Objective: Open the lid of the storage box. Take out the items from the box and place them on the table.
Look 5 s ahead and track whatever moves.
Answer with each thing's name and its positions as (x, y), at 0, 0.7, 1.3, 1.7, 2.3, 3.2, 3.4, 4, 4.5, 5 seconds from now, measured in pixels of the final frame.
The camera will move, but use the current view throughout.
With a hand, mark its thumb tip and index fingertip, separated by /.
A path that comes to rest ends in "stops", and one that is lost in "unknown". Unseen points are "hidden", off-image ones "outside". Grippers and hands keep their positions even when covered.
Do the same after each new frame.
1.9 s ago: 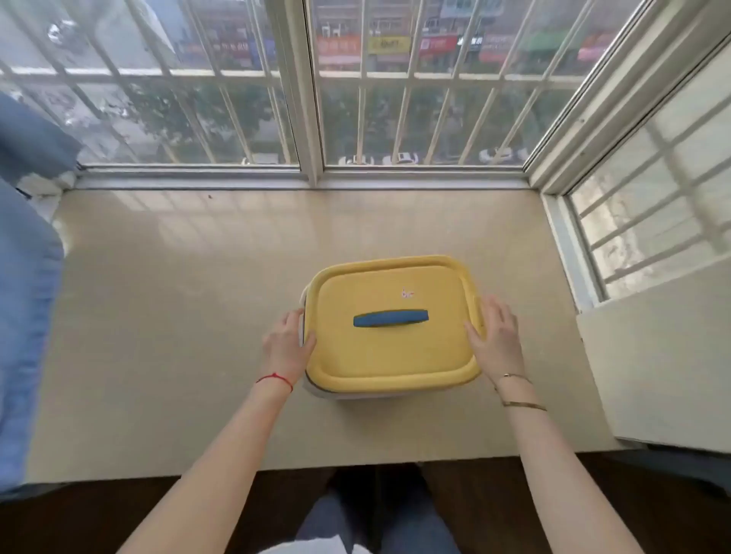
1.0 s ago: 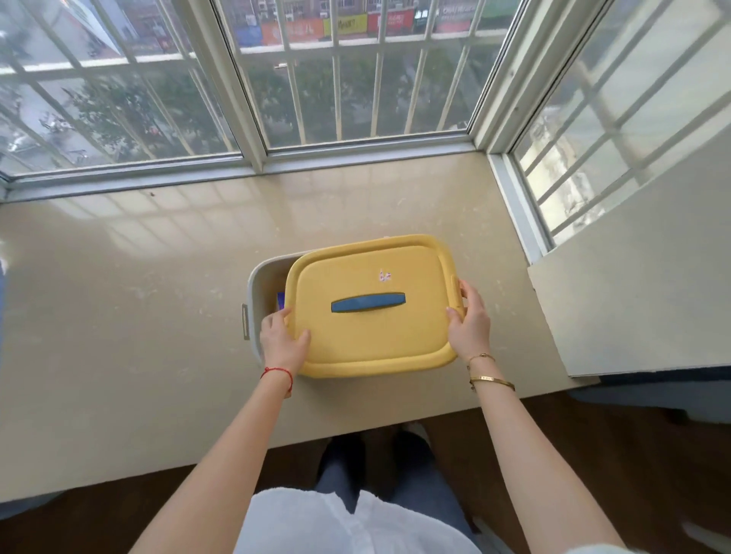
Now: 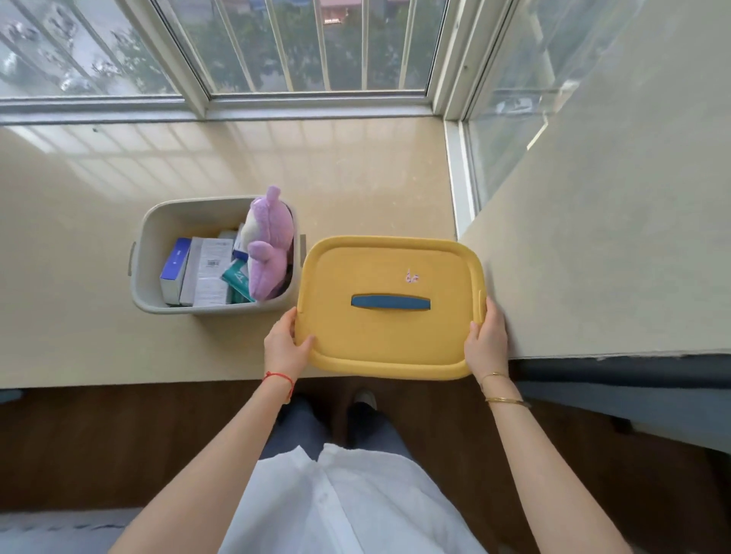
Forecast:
yellow lid with blue handle: (391, 306) (377, 322) (394, 326) stops
purple plush bear: (267, 246) (267, 246) (267, 246) (256, 234) (249, 238) (9, 195) outside (15, 213) (28, 214) (28, 214)
white and blue box: (175, 268) (175, 268) (175, 268) (174, 256) (151, 242) outside outside outside outside outside
left hand: (315, 337)/(297, 308) (317, 336)/(300, 318) (194, 293)/(196, 283) (160, 270)/(154, 253) (135, 263)/(124, 236) outside outside outside outside outside
right hand: (474, 319)/(488, 296) (436, 328)/(448, 307) (281, 266)/(304, 247) (228, 255)/(266, 231) (238, 254)/(260, 235) outside/(25, 201) outside/(2, 201) outside/(18, 218) outside/(28, 217) (65, 268)/(77, 244)

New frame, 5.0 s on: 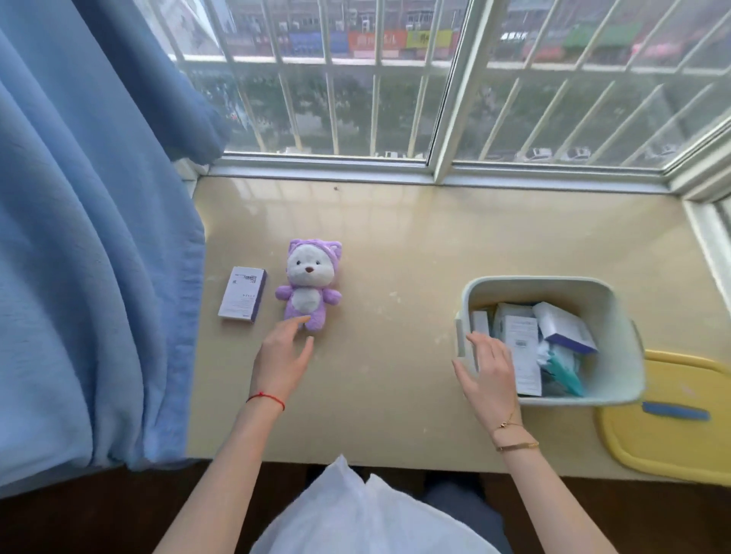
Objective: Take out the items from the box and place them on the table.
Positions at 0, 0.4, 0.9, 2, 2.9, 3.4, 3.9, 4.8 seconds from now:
white and blue box with red stamp: (564, 327) (564, 327) (564, 327) (580, 328) (268, 319) (234, 287) (243, 290) (244, 295)
long white box: (480, 324) (480, 324) (477, 337) (450, 331) (201, 375) (215, 368) stops
left hand: (310, 342)/(308, 321) (460, 362)/(457, 338) (507, 347)/(488, 323) (477, 351)/(446, 311) (172, 395)/(161, 359) (187, 377)/(184, 350) (187, 376)/(188, 355) (257, 382)/(265, 359)
right hand: (455, 361)/(466, 336) (599, 380)/(607, 353) (573, 348)/(579, 317) (603, 316)/(601, 296) (277, 315)/(285, 290) (237, 284)/(249, 276) (243, 288)/(258, 277) (400, 413)/(408, 387)

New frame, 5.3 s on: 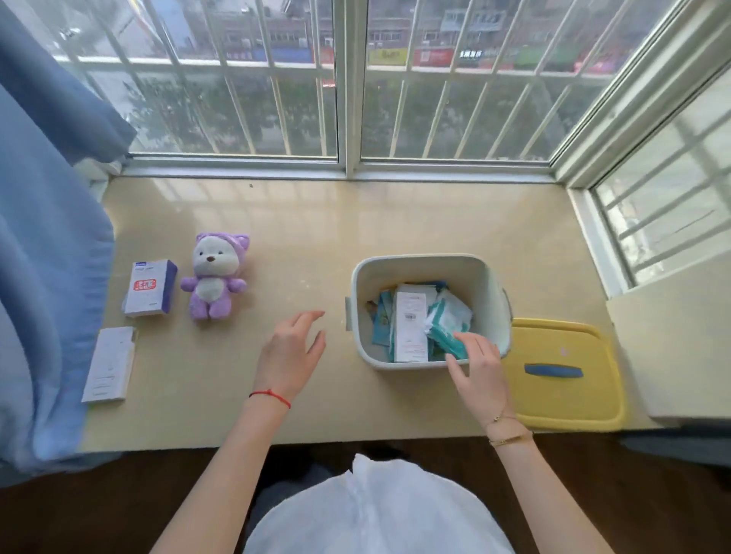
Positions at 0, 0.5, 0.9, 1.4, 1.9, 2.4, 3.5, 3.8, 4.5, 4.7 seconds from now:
long white box with barcode: (411, 326) (411, 326) (410, 324) (407, 314) (363, 318) (211, 357) (99, 359) stops
teal wet wipes pack: (448, 322) (448, 322) (445, 322) (449, 319) (436, 313) (313, 347) (155, 354) (161, 356) (170, 361) (170, 361)
left hand: (322, 332)/(322, 315) (401, 319)/(386, 299) (412, 333)/(388, 315) (405, 328)/(392, 309) (366, 329)/(340, 314) (206, 372)/(178, 356) (78, 366)/(70, 355) (78, 368)/(72, 361) (48, 380)/(57, 361) (91, 381)/(100, 360)
right hand: (448, 358)/(454, 336) (459, 315)/(471, 312) (436, 316)/(464, 329) (445, 316)/(465, 319) (438, 314)/(452, 301) (310, 351)/(330, 325) (142, 358)/(170, 343) (149, 364)/(173, 346) (193, 394)/(203, 368) (237, 411)/(248, 385)

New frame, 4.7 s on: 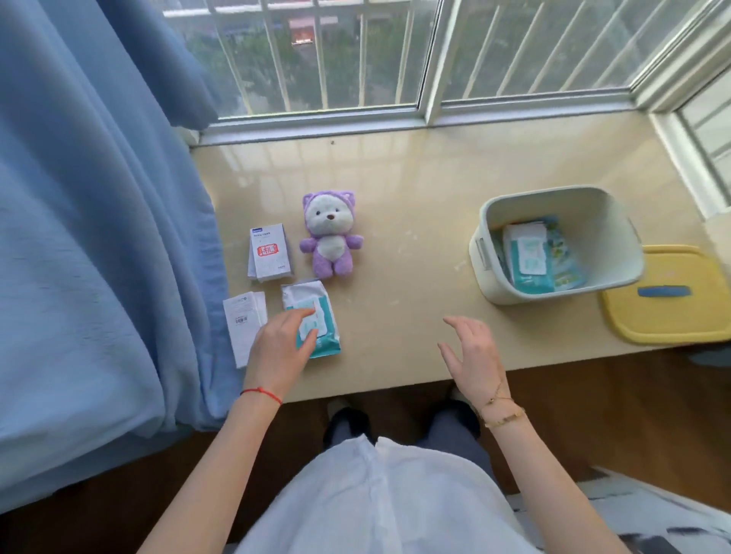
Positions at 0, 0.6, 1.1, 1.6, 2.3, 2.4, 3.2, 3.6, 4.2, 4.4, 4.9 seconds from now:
teal wet wipes pack: (529, 257) (529, 257) (529, 257) (523, 262) (535, 254) (534, 250) (455, 282) (332, 315) (309, 321) stops
blue illustrated packet: (564, 260) (564, 260) (564, 260) (564, 260) (576, 244) (583, 239) (536, 251) (413, 287) (371, 305) (370, 315) (373, 318)
left hand: (313, 330)/(312, 311) (522, 285)/(516, 268) (548, 253)/(529, 241) (534, 264)/(511, 259) (537, 252)/(533, 257) (537, 247)/(535, 253) (461, 291)/(442, 275) (319, 323)/(307, 307) (291, 323)/(287, 313) (291, 323)/(286, 314) (285, 314)/(279, 303)
right hand: (441, 345)/(444, 321) (630, 297)/(631, 275) (598, 245)/(599, 231) (558, 253)/(566, 244) (597, 237)/(594, 234) (606, 232)/(603, 228) (564, 238)/(564, 228) (439, 272)/(438, 266) (390, 297)/(388, 293) (389, 304)/(389, 302) (394, 301)/(399, 286)

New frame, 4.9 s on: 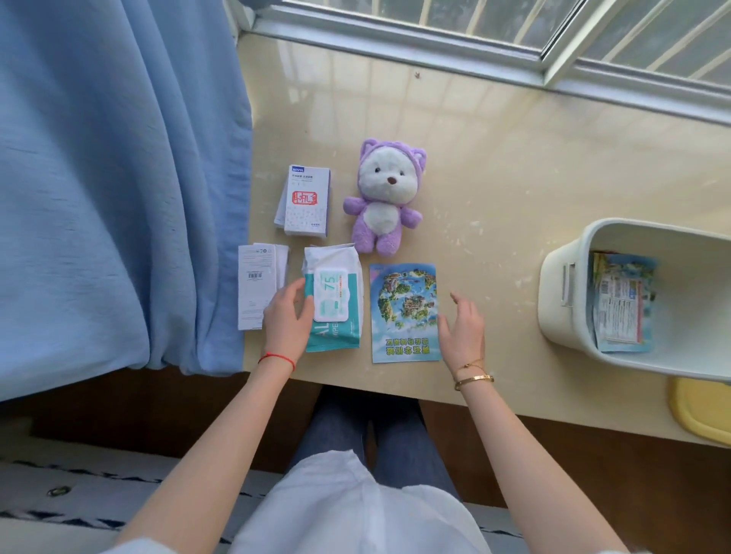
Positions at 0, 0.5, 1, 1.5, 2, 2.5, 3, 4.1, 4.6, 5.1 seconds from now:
blue illustrated packet with label sticker: (630, 266) (630, 266) (630, 266) (630, 266) (630, 266) (630, 273) (662, 306) (556, 369) (417, 329) (405, 312)
small white and red packet: (620, 308) (620, 308) (620, 308) (620, 308) (620, 308) (610, 311) (613, 304) (465, 407) (333, 351) (367, 286)
left hand: (310, 296)/(306, 278) (370, 320)/(369, 298) (637, 347)/(625, 323) (667, 312)/(652, 293) (619, 307)/(587, 294) (604, 306)/(587, 296) (610, 299)/(608, 294) (439, 426)/(434, 412) (304, 356)/(299, 341) (348, 284)/(346, 276)
right hand: (440, 314)/(451, 296) (546, 363)/(558, 338) outside (720, 324)/(721, 307) (655, 304)/(659, 297) (641, 309)/(653, 302) (684, 305)/(685, 305) (602, 372)/(598, 355) (439, 327)/(442, 319) (428, 302)/(432, 295)

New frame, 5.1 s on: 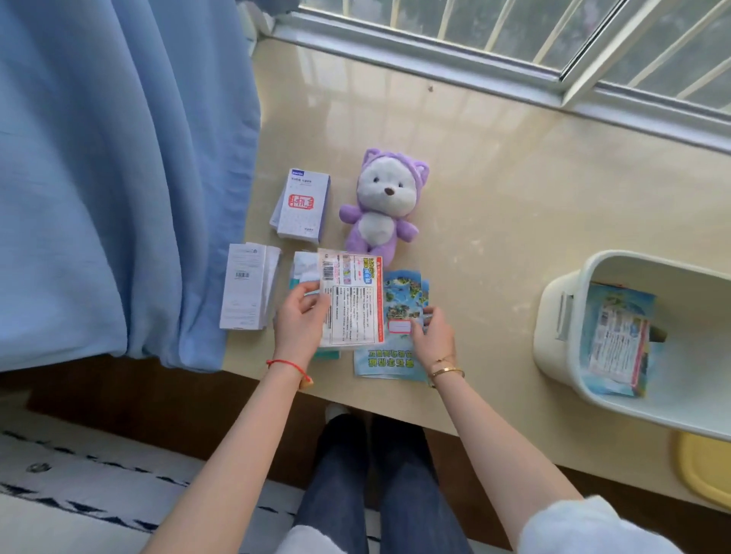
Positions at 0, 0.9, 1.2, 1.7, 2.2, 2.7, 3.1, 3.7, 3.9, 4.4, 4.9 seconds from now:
small white and red packet: (349, 298) (463, 254) (460, 259) stops
small white and red packet: (619, 346) (619, 346) (619, 346) (619, 346) (619, 346) (619, 346) (619, 346) (622, 347) (619, 348) (679, 351) outside
blue packet with dragon picture: (617, 302) (617, 302) (617, 302) (617, 302) (617, 302) (617, 302) (617, 302) (615, 331) (611, 334) (630, 342) (635, 366)
left hand: (327, 295)/(326, 286) (452, 249)/(446, 236) (436, 262)/(438, 245) (469, 357)/(476, 332) (669, 415)/(670, 391) (648, 350)/(636, 333) (599, 336)/(578, 317) (605, 338)/(601, 328) (601, 338)/(597, 326) (613, 337)/(617, 322) (625, 377)/(611, 348)
right hand: (415, 320)/(421, 313) (507, 307)/(514, 289) (516, 327)/(527, 307) (633, 435)/(650, 411) outside (720, 371)/(720, 352) (636, 344)/(652, 335) (634, 343)/(650, 338) (623, 347)/(644, 342) (698, 340)/(699, 334) outside

